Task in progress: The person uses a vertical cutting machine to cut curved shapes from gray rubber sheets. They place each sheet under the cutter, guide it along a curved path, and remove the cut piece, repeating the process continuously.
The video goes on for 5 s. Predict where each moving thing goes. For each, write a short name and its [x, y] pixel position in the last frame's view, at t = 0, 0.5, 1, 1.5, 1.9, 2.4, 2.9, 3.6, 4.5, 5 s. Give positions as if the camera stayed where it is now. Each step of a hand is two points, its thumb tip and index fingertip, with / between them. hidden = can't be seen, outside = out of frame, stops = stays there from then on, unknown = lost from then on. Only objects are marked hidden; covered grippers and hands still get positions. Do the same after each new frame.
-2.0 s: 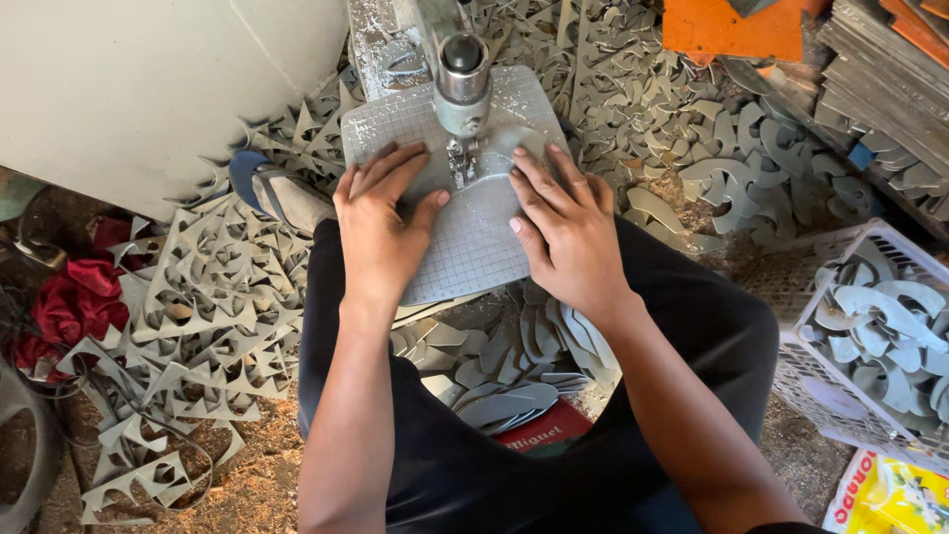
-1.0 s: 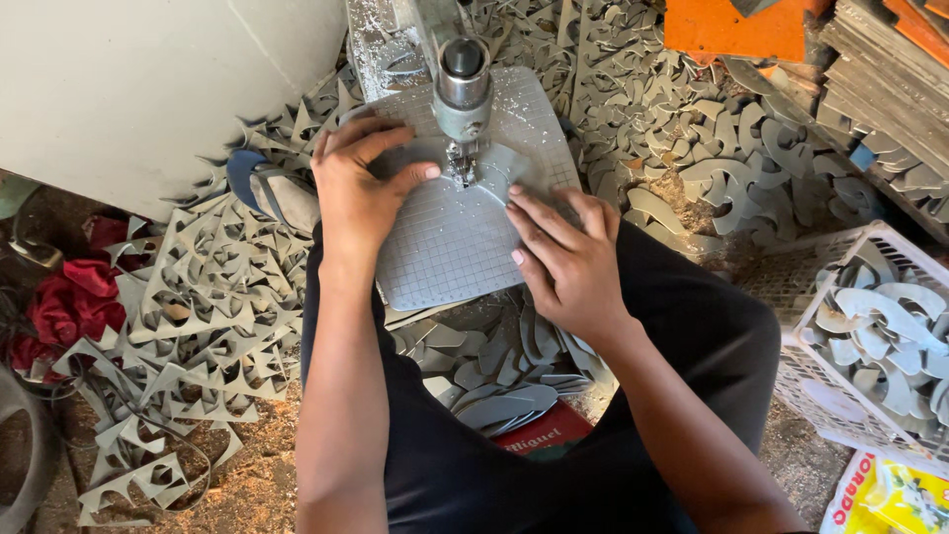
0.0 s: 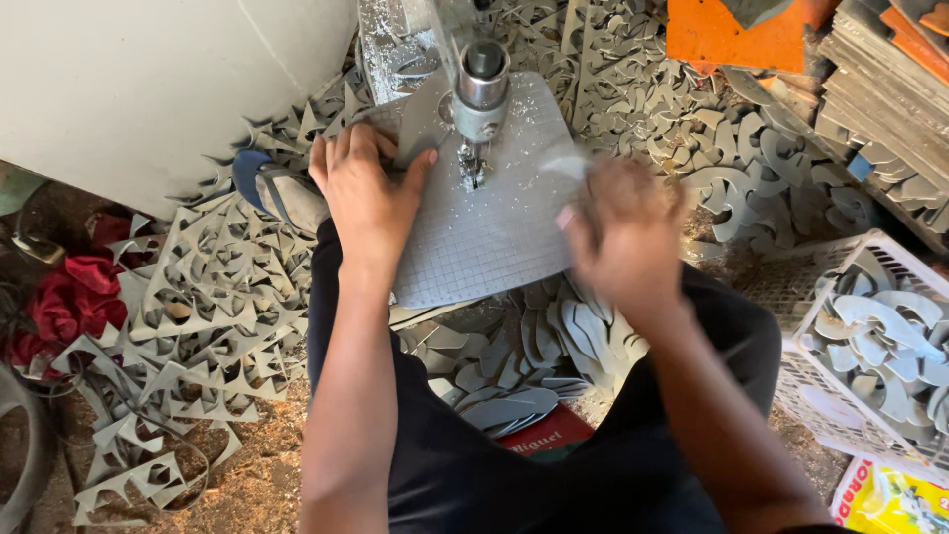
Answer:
curved gray rubber piece: [415, 122] [392, 166] [541, 275] hidden hidden hidden hidden hidden hidden hidden
curved gray rubber piece: hidden hidden hidden hidden hidden hidden [496, 348] [542, 275] [502, 245] [486, 225]
left hand: [431, 159]/[388, 154] [407, 225]/[381, 243] [524, 397]/[504, 361] [442, 206]/[432, 210] [433, 205]/[428, 208] [434, 204]/[428, 207] [441, 204]/[434, 207] [491, 260]/[490, 248] [466, 272]/[463, 227] [468, 257]/[444, 221]
right hand: [571, 213]/[591, 172] [536, 288]/[541, 248] [594, 303]/[592, 270] [529, 342]/[523, 313] [437, 348]/[441, 301] [448, 344]/[461, 332] [535, 345]/[537, 336] [605, 285]/[602, 242] [527, 254]/[535, 209] [520, 242]/[524, 201]

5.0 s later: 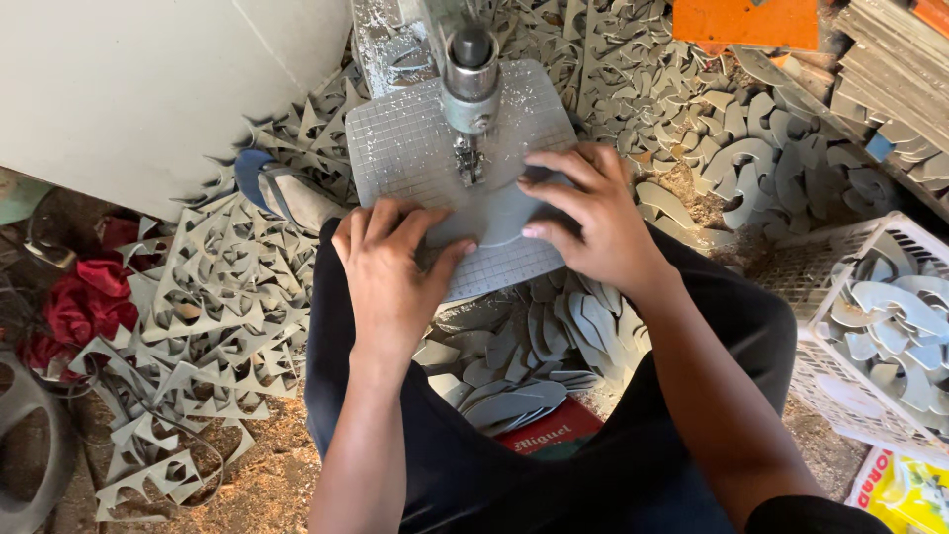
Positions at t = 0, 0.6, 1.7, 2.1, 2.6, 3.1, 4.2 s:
curved gray rubber piece: [486, 217] [480, 199] [478, 192] [477, 189] [474, 185] [479, 187] [482, 193]
left hand: [468, 250]/[443, 213] [462, 232]/[435, 200] [458, 222]/[433, 186] [450, 215]/[428, 177] [437, 201]/[423, 148] [476, 208]/[417, 152] [459, 187]/[445, 112]
right hand: [522, 233]/[525, 191] [513, 212]/[511, 171] [510, 204]/[510, 165] [506, 204]/[516, 169] [493, 213]/[520, 181] [509, 220]/[516, 181] [495, 225]/[525, 195]

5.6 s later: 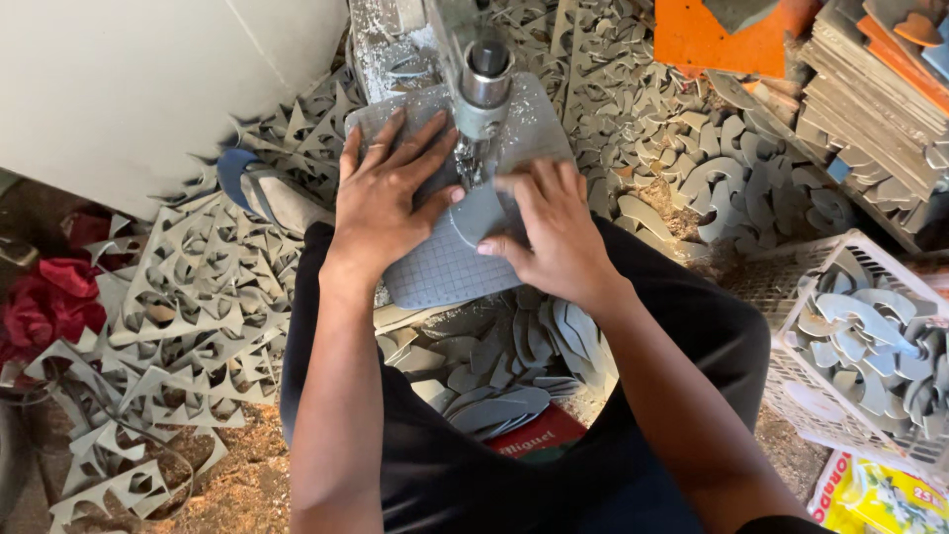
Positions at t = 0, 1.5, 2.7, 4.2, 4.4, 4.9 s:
curved gray rubber piece: [472, 205] [477, 193] [483, 171] [480, 152] stops
left hand: [460, 199]/[454, 134] [451, 178]/[453, 134] [442, 168]/[454, 132] [436, 163]/[444, 135] [434, 159]/[444, 132] [427, 158]/[441, 131]
right hand: [477, 248]/[505, 185] [461, 233]/[510, 142] [438, 213]/[518, 140] [432, 196]/[520, 135] [431, 193]/[523, 130] [429, 185]/[524, 131]

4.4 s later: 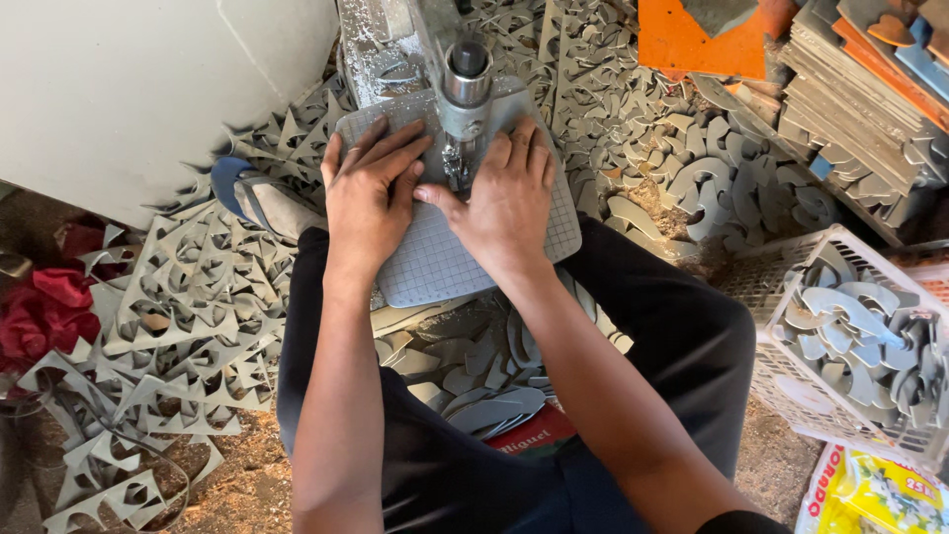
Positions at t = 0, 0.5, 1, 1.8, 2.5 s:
curved gray rubber piece: [469, 153] [468, 150] [465, 140] [440, 133] [406, 157]
left hand: [422, 162]/[431, 136] [415, 161]/[428, 135] [424, 167]/[429, 135] [418, 155]/[412, 129] [434, 243]/[403, 229]
right hand: [420, 195]/[508, 133] [418, 188]/[509, 134] [425, 194]/[512, 130] [474, 210]/[496, 134] [578, 151]/[628, 92]

